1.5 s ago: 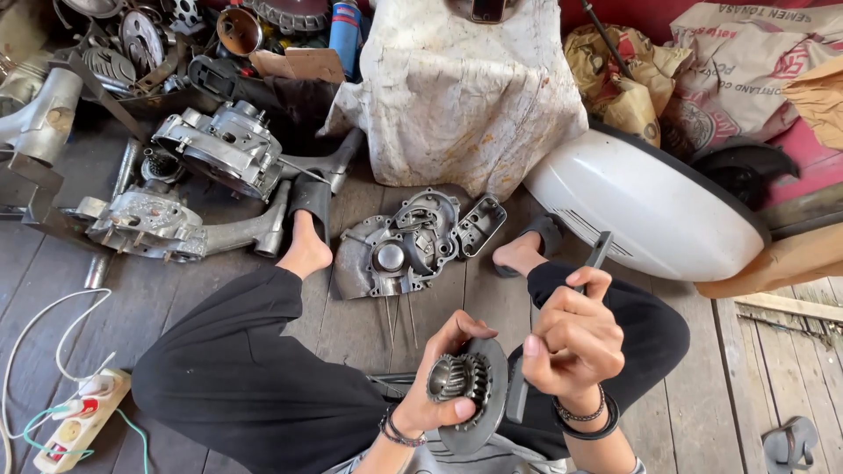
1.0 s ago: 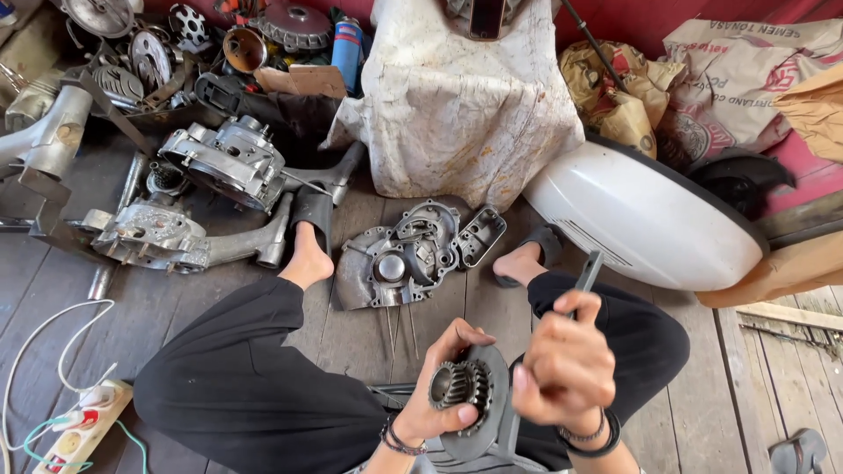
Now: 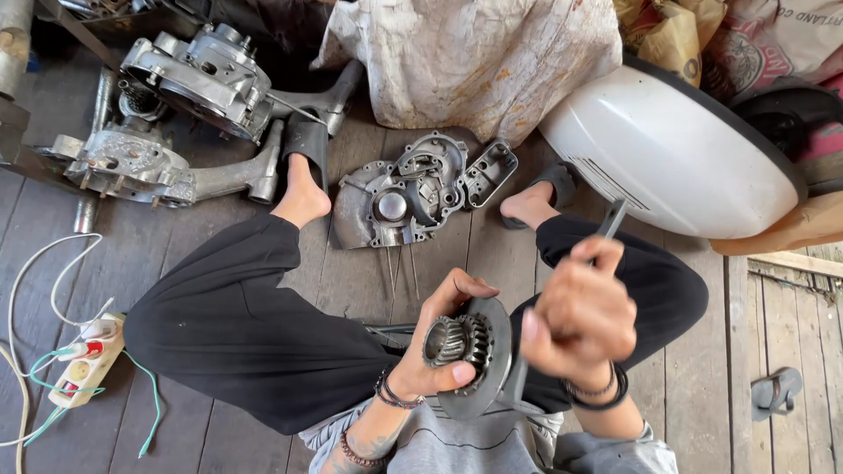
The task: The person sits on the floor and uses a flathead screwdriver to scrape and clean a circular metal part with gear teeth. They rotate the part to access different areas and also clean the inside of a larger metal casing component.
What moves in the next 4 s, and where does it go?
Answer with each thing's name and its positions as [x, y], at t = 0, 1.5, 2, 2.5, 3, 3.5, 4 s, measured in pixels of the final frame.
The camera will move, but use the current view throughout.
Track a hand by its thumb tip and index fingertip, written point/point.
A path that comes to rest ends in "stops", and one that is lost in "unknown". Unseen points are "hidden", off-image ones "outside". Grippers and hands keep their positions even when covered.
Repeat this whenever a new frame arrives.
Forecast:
round metal clutch plate with gear teeth: [468, 352] [468, 335] [465, 318] [462, 301] [442, 256] [487, 110] [423, 109]
slim dark gray cleaning tool: [566, 303] [571, 306] [567, 293] [538, 294] [594, 241] [597, 122] [485, 111]
left hand: [467, 366]/[491, 299] [479, 341]/[503, 284] [473, 311]/[490, 268] [457, 282]/[482, 255] [415, 223]/[473, 212] [446, 120]/[502, 117] [368, 96]/[403, 96]
right hand: [531, 305]/[565, 342] [539, 311]/[563, 348] [525, 289]/[553, 329] [481, 308]/[510, 335] [634, 223]/[573, 212] [634, 119]/[607, 90] [473, 118]/[477, 112]

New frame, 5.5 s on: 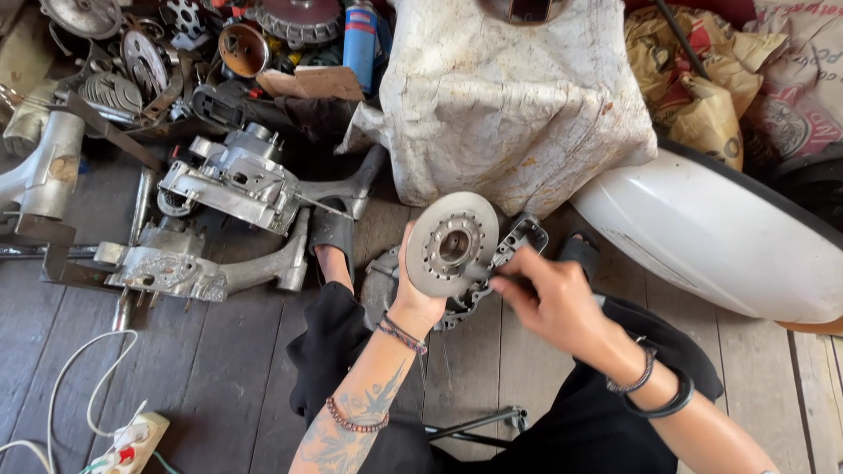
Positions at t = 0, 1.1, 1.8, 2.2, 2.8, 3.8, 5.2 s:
round metal clutch plate with gear teeth: [452, 245] [462, 255] [481, 260] [476, 252] [462, 248] [434, 239] [499, 256]
slim dark gray cleaning tool: [514, 280] [550, 244] [506, 308] [500, 310] [495, 315] [541, 245] [591, 219]
left hand: [393, 256]/[417, 258] [445, 236]/[473, 246] [461, 231]/[476, 221] [440, 235]/[458, 217] [424, 226]/[445, 218] [429, 211]/[454, 216] [434, 215]/[520, 198]
right hand: [501, 283]/[508, 277] [534, 238]/[539, 238] [477, 301]/[488, 303] [476, 303]/[485, 303] [473, 314]/[487, 310] [531, 236]/[536, 235] [581, 228]/[589, 205]

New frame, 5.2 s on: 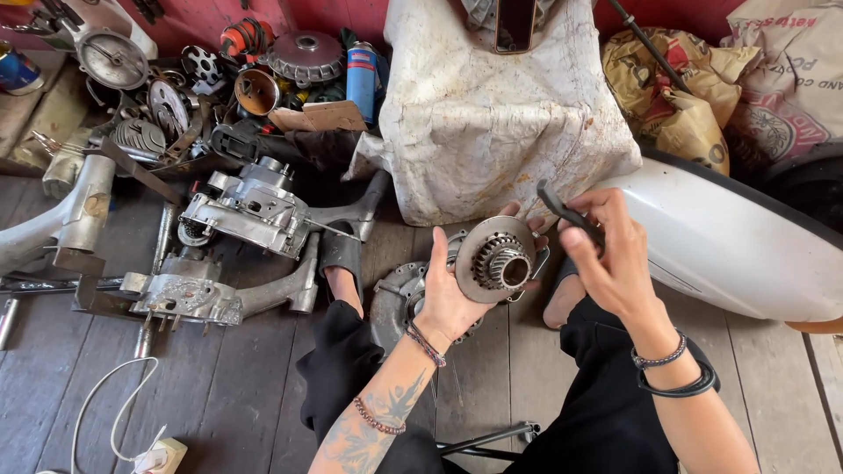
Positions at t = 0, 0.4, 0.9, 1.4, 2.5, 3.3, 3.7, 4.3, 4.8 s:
round metal clutch plate with gear teeth: [497, 259] [506, 273] [521, 276] [511, 287] [448, 244] [457, 262] stops
slim dark gray cleaning tool: [577, 220] [569, 238] [566, 241] [557, 258] [524, 272] [499, 307] [493, 312] [494, 303] [493, 316]
left hand: [435, 224]/[512, 206] [476, 245]/[533, 234] [503, 246]/[536, 237] [497, 255]/[532, 243] [407, 224]/[440, 191] [420, 223]/[447, 219] [414, 223]/[443, 216] [424, 230]/[448, 217] [422, 226]/[446, 220]
right hand: [567, 228]/[575, 208] [542, 245]/[548, 239] [531, 259]/[544, 247] [521, 275]/[534, 264] [511, 273]/[526, 275] [471, 309]/[494, 313] [470, 311]/[489, 318] [470, 298]/[484, 317] [465, 312]/[482, 332]

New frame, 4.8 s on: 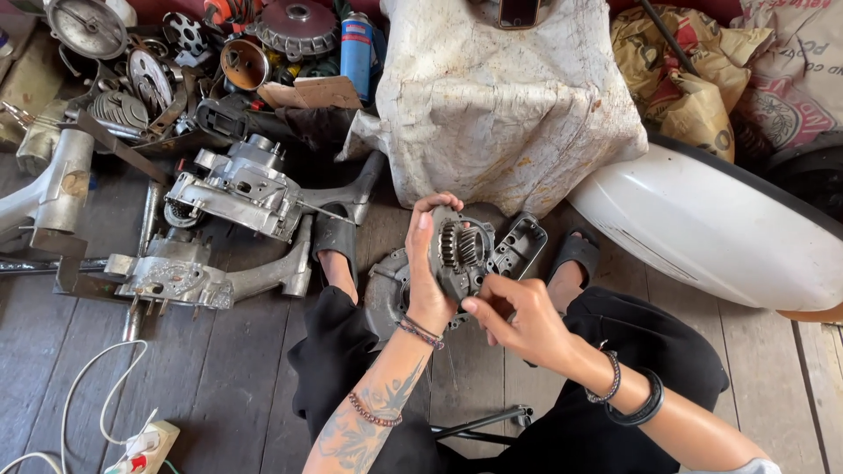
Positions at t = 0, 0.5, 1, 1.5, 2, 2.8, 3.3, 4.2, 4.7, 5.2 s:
round metal clutch plate with gear teeth: [454, 249] [444, 246] [467, 257] [466, 260] [493, 259] [489, 265] [496, 260] [492, 253] [502, 257] [491, 255]
slim dark gray cleaning tool: [495, 305] [518, 280] [550, 239] [561, 236] [549, 268] [554, 281] [539, 292] [544, 285] [548, 285] [543, 272]
left hand: [423, 212]/[448, 205] [394, 206]/[444, 187] [418, 227]/[483, 198] [442, 223]/[473, 211] [510, 255]/[478, 219] [490, 251]/[496, 213] [506, 271]/[509, 206] [505, 263]/[507, 204] [513, 272]/[516, 213] [493, 247]/[496, 205]
right hand: [467, 301]/[484, 322] [499, 286]/[513, 283] [547, 242]/[534, 231] [565, 242]/[550, 226] [535, 273]/[538, 267] [542, 278]/[540, 284] [524, 280]/[530, 312] [547, 283]/[558, 306] [545, 281]/[553, 302] [530, 281]/[536, 264]

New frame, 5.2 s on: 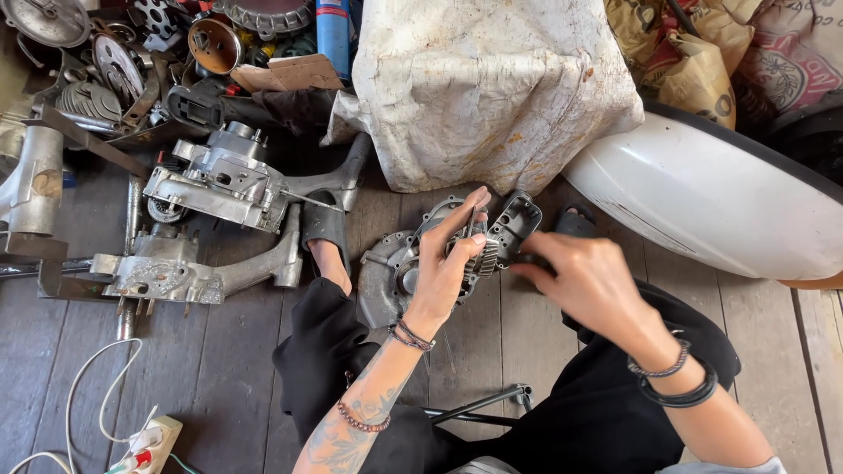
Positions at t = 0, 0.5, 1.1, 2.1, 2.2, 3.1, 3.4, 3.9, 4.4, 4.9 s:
slim dark gray cleaning tool: [535, 261] [537, 255] [527, 262] [524, 274] [522, 270] [534, 281] [532, 271] [529, 272] [549, 260] [539, 255]
left hand: [480, 238]/[483, 192] [460, 234]/[471, 187] [473, 237]/[478, 192] [469, 244]/[472, 182] [480, 248]/[479, 185] [487, 259]/[492, 192] [479, 248]/[480, 185] [484, 256]/[491, 193] [489, 252]/[492, 193] [467, 233]/[478, 190]
right hand: [521, 270]/[527, 252] [527, 264]/[534, 249] [525, 264]/[537, 273] [518, 274]/[520, 284] [528, 266]/[530, 286] [526, 287]/[524, 260] [523, 275]/[524, 269] [528, 277]/[522, 275] [544, 267]/[551, 259] [537, 255]/[552, 255]

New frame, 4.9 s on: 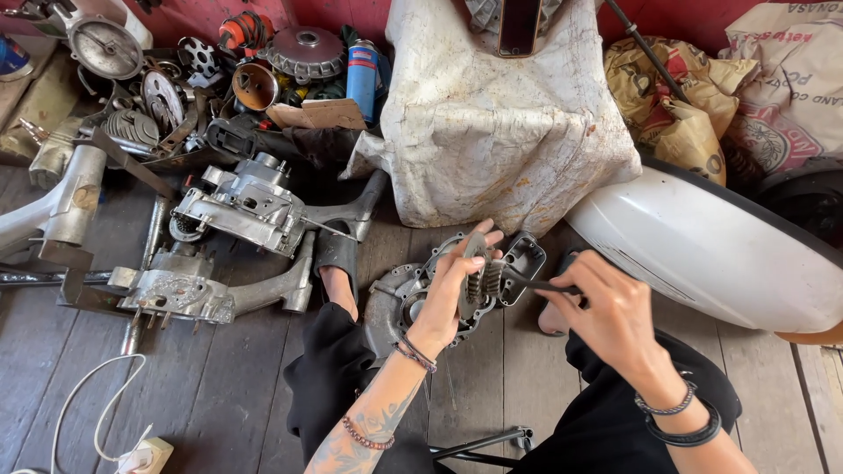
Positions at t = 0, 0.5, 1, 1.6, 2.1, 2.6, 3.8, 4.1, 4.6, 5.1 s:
round metal clutch plate with gear teeth: [481, 273] [484, 273] [484, 270] [470, 254] [512, 279] [488, 284] [485, 275] [481, 273] [474, 267] [495, 280]
slim dark gray cleaning tool: [547, 286] [545, 290] [550, 285] [596, 255] [555, 265] [539, 253] [530, 289] [529, 298] [521, 295] [533, 302]
left hand: [482, 260]/[491, 223] [480, 257]/[489, 229] [478, 261]/[485, 222] [499, 281]/[481, 211] [534, 301]/[520, 239] [512, 275]/[488, 259] [506, 254]/[503, 258] [497, 250]/[496, 251] [485, 240]/[486, 240] [510, 253]/[506, 256]
right hand: [545, 285]/[559, 286] [540, 284]/[553, 289] [548, 282]/[563, 286] [578, 270]/[595, 245] [538, 267]/[548, 287] [525, 279]/[533, 230] [533, 300]/[528, 302] [548, 297]/[519, 302] [540, 299]/[525, 317] [541, 302]/[527, 320]

